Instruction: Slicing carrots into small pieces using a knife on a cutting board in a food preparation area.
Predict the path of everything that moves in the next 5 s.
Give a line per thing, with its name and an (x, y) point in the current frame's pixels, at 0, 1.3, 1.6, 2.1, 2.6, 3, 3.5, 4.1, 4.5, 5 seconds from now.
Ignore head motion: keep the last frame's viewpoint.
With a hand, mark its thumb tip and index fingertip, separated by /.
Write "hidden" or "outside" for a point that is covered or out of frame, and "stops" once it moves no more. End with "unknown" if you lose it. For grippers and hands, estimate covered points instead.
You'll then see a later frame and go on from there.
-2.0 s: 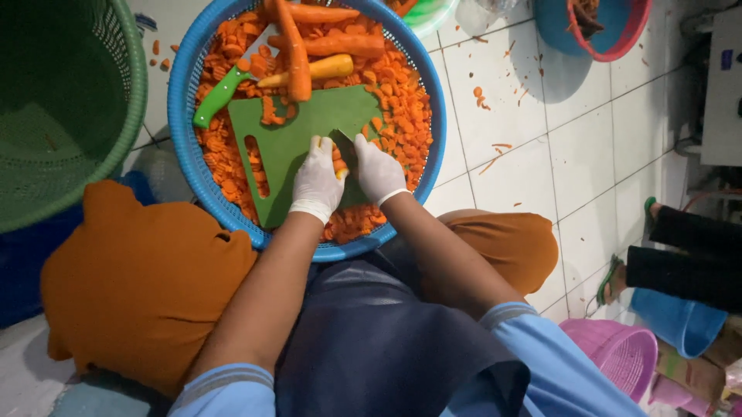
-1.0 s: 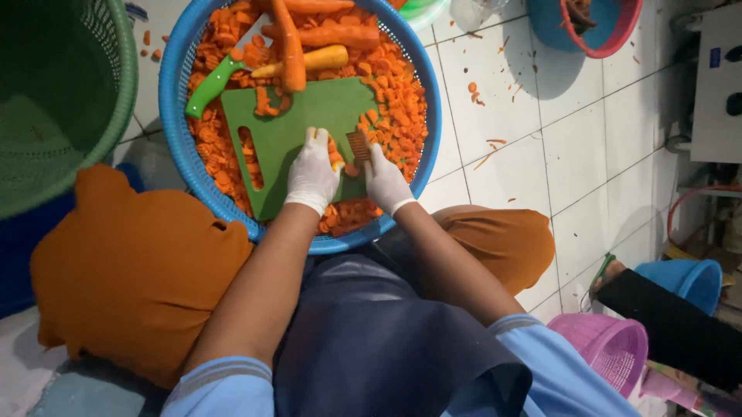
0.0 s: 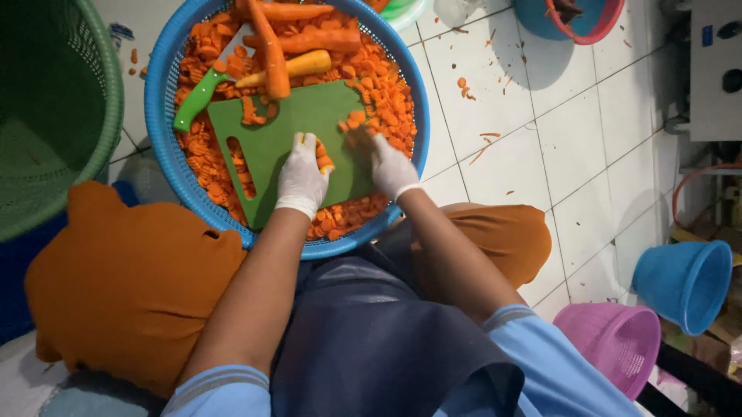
dark crinkle-cut knife: (363, 140) (342, 155) (340, 158) (344, 153) (338, 150) (340, 154) (338, 151) (374, 147) (377, 151) (372, 156)
short carrot piece: (323, 156) (322, 156) (324, 155) (321, 154) (320, 152) (321, 154) (320, 153) (332, 152) (363, 134) (350, 157)
left hand: (331, 171)/(317, 153) (336, 159)/(323, 159) (338, 157)/(325, 158) (336, 160)/(323, 159) (336, 161)/(324, 156) (339, 161)/(326, 156) (336, 162)/(326, 156) (339, 160)/(334, 155) (369, 141)/(377, 125) (352, 170)/(348, 154)
right hand: (373, 155)/(374, 136) (356, 177)/(355, 161) (354, 179)/(350, 161) (358, 174)/(355, 158) (351, 171)/(348, 152) (358, 178)/(354, 161) (351, 172)/(348, 158) (379, 163)/(382, 151) (381, 167)/(382, 163) (377, 174)/(377, 170)

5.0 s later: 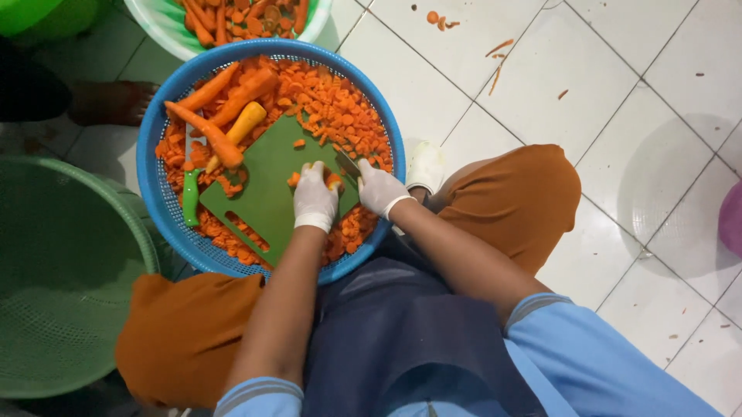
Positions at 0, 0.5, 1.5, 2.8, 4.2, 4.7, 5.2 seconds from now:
dark crinkle-cut knife: (349, 164) (337, 171) (334, 162) (322, 177) (314, 160) (299, 161) (310, 145)
short carrot piece: (330, 178) (326, 178) (319, 180) (294, 180) (293, 182) (292, 186) (283, 177)
left hand: (339, 187)/(327, 177) (336, 185)/(324, 177) (321, 186)/(317, 179) (307, 182)/(297, 181) (305, 186)/(291, 179) (304, 189)/(294, 185) (295, 176)/(286, 175)
right hand: (361, 177)/(363, 172) (351, 181)/(351, 172) (347, 175)/(348, 165) (338, 187)/(336, 176) (333, 176)/(329, 162) (320, 172)/(314, 162) (323, 160)/(320, 153)

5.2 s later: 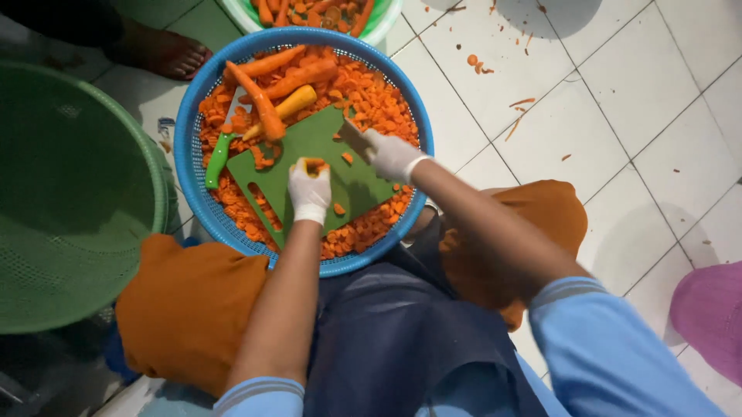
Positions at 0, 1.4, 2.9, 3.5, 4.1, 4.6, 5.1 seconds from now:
dark crinkle-cut knife: (355, 140) (477, 77) (468, 72) (523, 103) (516, 92) (470, 97) (385, 76)
long curved orange carrot: (259, 100) (259, 100) (259, 100) (259, 100) (259, 100) (274, 102) (306, 156)
left hand: (327, 168)/(319, 165) (405, 133)/(392, 103) (312, 229)/(301, 225) (377, 236)/(380, 220) (280, 222)/(286, 217) (291, 129)/(256, 121) (317, 184)/(296, 168)
right hand: (364, 156)/(361, 150) (491, 101)/(491, 99) (489, 101)/(490, 93) (537, 129)/(532, 123) (534, 118)/(528, 115) (491, 126)/(488, 112) (408, 101)/(408, 87)

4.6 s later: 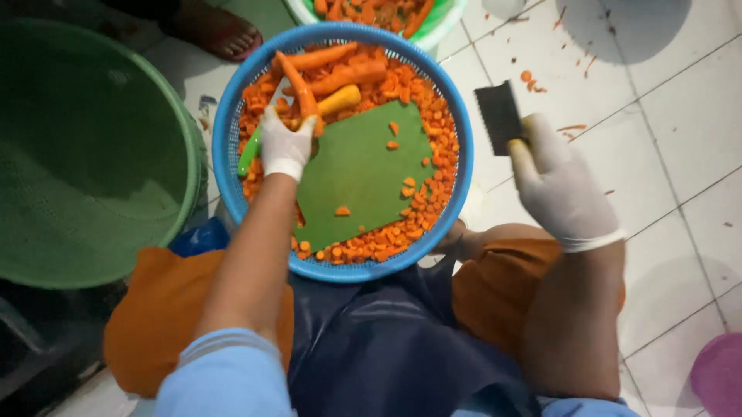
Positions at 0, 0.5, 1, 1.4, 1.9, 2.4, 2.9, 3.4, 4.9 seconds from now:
dark crinkle-cut knife: (501, 118) (415, 82) (338, 232) (404, 126) (304, 156) (329, 183) (396, 177) (363, 154) (411, 11)
long curved orange carrot: (300, 91) (316, 152) (284, 173) (307, 198) (194, 211) (251, 189) (322, 185) (333, 193) (351, 196)
left hand: (312, 121)/(279, 107) (328, 181)/(311, 161) (316, 191)/(295, 181) (326, 201)/(308, 188) (262, 200)/(241, 203) (300, 190)/(271, 181) (340, 197)/(326, 182) (346, 204)/(339, 188) (353, 200)/(338, 188)
right hand: (518, 152)/(517, 137) (435, 111)/(437, 97) (350, 236)/(349, 231) (410, 140)/(413, 129) (308, 171)/(309, 169) (342, 193)/(345, 186) (403, 187)/(409, 183) (380, 172)/(377, 151) (420, 54)/(426, 37)

